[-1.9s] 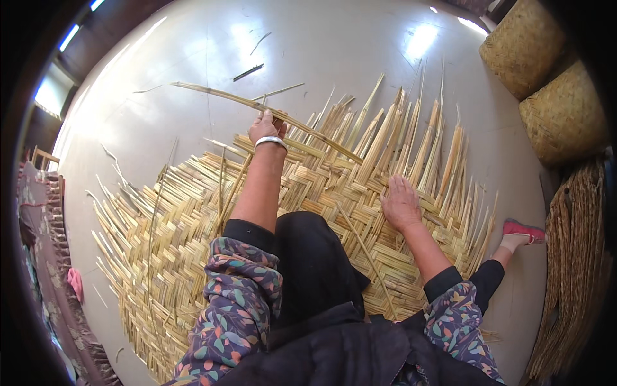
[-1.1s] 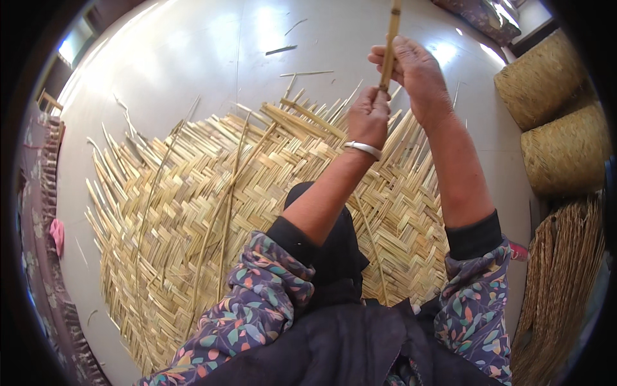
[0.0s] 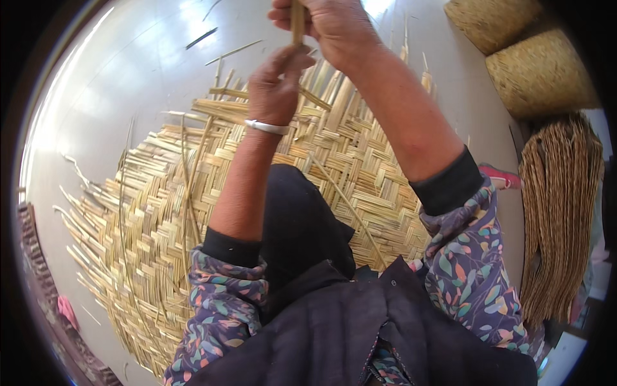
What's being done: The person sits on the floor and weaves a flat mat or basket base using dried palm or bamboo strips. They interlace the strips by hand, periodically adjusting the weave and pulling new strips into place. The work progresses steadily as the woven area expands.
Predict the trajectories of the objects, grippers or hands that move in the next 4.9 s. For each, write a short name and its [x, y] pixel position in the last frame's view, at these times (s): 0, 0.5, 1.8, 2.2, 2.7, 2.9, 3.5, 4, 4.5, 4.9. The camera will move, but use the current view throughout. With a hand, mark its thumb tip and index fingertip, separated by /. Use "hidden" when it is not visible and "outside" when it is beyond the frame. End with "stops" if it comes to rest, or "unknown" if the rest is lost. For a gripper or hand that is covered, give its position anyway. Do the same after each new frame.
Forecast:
long pale reed strip: [298, 24] [287, 38] [264, 168] stops
short flat reed piece: hidden hidden [292, 74] [322, 59] [330, 81] [323, 68] [340, 66] [283, 74] [259, 99] [265, 102]
left hand: [303, 59]/[303, 50] [234, 48]/[237, 44] [292, 97]/[293, 98] [300, 98]/[294, 93] [306, 101]/[300, 99] [307, 99]/[302, 97] [312, 99]/[308, 98] [304, 88]/[302, 83] [277, 101]/[277, 97] [276, 103]/[275, 100]
right hand: outside [289, 31]/[275, 41] [311, 105]/[317, 107] [322, 103]/[322, 99] [323, 100]/[325, 100] [320, 102]/[320, 99] [323, 104]/[327, 104] [319, 113]/[313, 107] [316, 113]/[316, 112] [331, 126]/[322, 121]

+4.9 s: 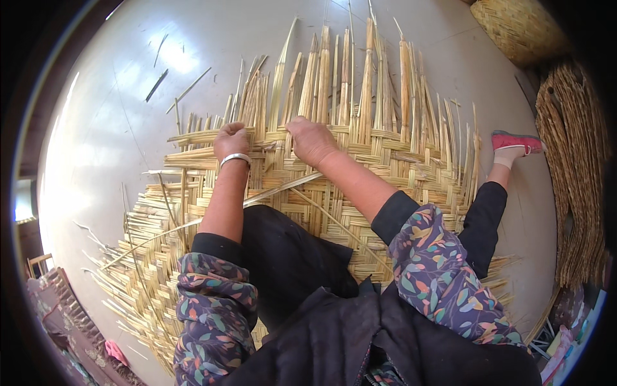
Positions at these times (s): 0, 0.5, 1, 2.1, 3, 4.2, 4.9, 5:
long pale reed strip: [247, 202] [247, 202] [247, 202] [197, 166] [237, 193] stops
long tan reed strip: hidden [175, 219] [175, 219] [131, 251] [561, 125] [319, 211] stops
left hand: [243, 129]/[242, 125] [199, 177]/[196, 173] [208, 261]/[195, 261] [134, 266]/[129, 256] [398, 264]/[401, 235] [292, 204]/[297, 200] [305, 216]/[302, 214] [308, 219]/[306, 215]
right hand: [302, 138]/[293, 134] [298, 136]/[296, 132] [300, 176]/[295, 161] [276, 187]/[271, 172] [590, 173]/[589, 176] [348, 252]/[345, 241] [343, 244]/[343, 237] [340, 244]/[339, 240]

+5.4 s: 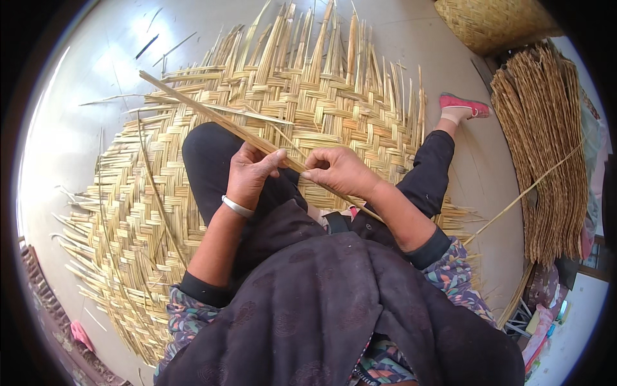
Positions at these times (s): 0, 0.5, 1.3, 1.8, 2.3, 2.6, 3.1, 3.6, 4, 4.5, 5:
long tan reed strip: [287, 161] [285, 156] [278, 138] [283, 151] [259, 145] [253, 149] [296, 133] [279, 143] [280, 143] [275, 145] [154, 143]
left hand: [282, 151]/[276, 146] [255, 132]/[254, 125] [210, 125]/[209, 111] [279, 143]/[285, 139] [180, 127]/[183, 114] [127, 149]/[129, 136] [177, 124]/[179, 117] [195, 118]/[201, 110] [198, 119]/[203, 113] [251, 133]/[253, 126] [140, 149]/[143, 146]
right hand: [305, 177]/[308, 173] [305, 174]/[315, 171] [327, 166]/[338, 166] [313, 173]/[322, 172] [344, 171]/[352, 174] [392, 178]/[400, 181] [470, 177]/[478, 180] [405, 181]/[397, 186] [404, 178]/[403, 181] [426, 147]/[427, 149] [420, 145]/[417, 141]

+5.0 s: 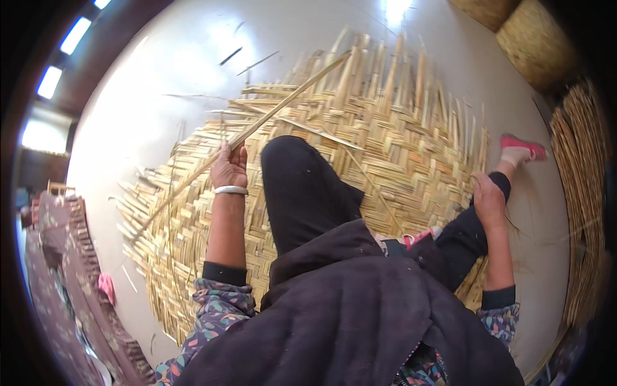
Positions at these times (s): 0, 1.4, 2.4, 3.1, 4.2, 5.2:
long tan reed strip: [236, 141] [263, 135] stops
tapered split reed strip: [485, 193] [360, 162] [351, 171] [348, 167] [359, 150] [358, 158]
left hand: [222, 143]/[225, 142] [328, 148]/[329, 154] [341, 162]/[347, 156] [344, 157]/[346, 150] [347, 140]/[352, 135] [351, 147]/[351, 141]
right hand: [476, 183]/[474, 178] [393, 179]/[398, 177] [369, 186]/[367, 196] [378, 203]/[384, 201] [386, 160]/[385, 161] [382, 174]/[397, 182]

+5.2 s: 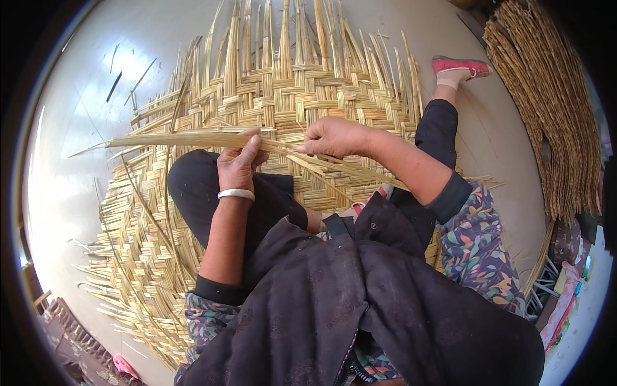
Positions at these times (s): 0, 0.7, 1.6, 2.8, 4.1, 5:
tapered split reed strip: [268, 146] [275, 145] [281, 154] [285, 154] [279, 94] [281, 98]
left hand: [255, 138]/[255, 130] [249, 134]/[249, 129] [276, 145]/[273, 141] [286, 147]/[285, 144] [250, 84]/[252, 80] [269, 89]/[271, 96]
right hand: [301, 154]/[321, 155] [319, 161]/[327, 155] [328, 165]/[331, 167] [316, 162]/[323, 160] [313, 97]/[320, 109] [300, 99]/[303, 101]

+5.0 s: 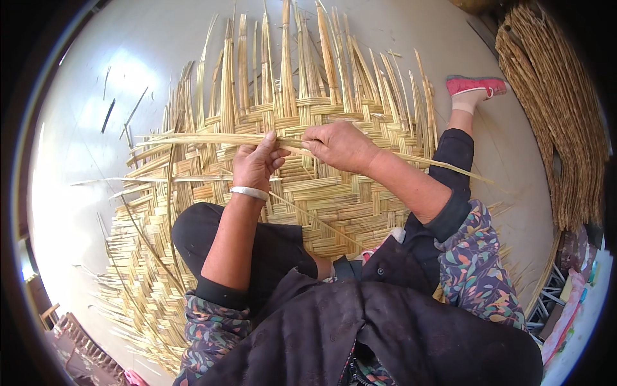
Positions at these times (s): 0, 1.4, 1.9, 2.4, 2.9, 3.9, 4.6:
tapered split reed strip: [284, 143] [278, 137] [281, 138] [286, 140] [279, 138] [279, 135] [272, 135]
left hand: [271, 132]/[274, 138] [271, 133]/[270, 124] [275, 135]/[273, 123] [278, 137]/[278, 123] [277, 134]/[277, 127] [269, 131]/[269, 121] [264, 128]/[263, 121]
right hand: [307, 145]/[309, 145] [291, 141]/[292, 139] [301, 135]/[299, 135] [309, 144]/[311, 142] [301, 140]/[306, 139] [323, 141]/[323, 142] [310, 146]/[315, 145]

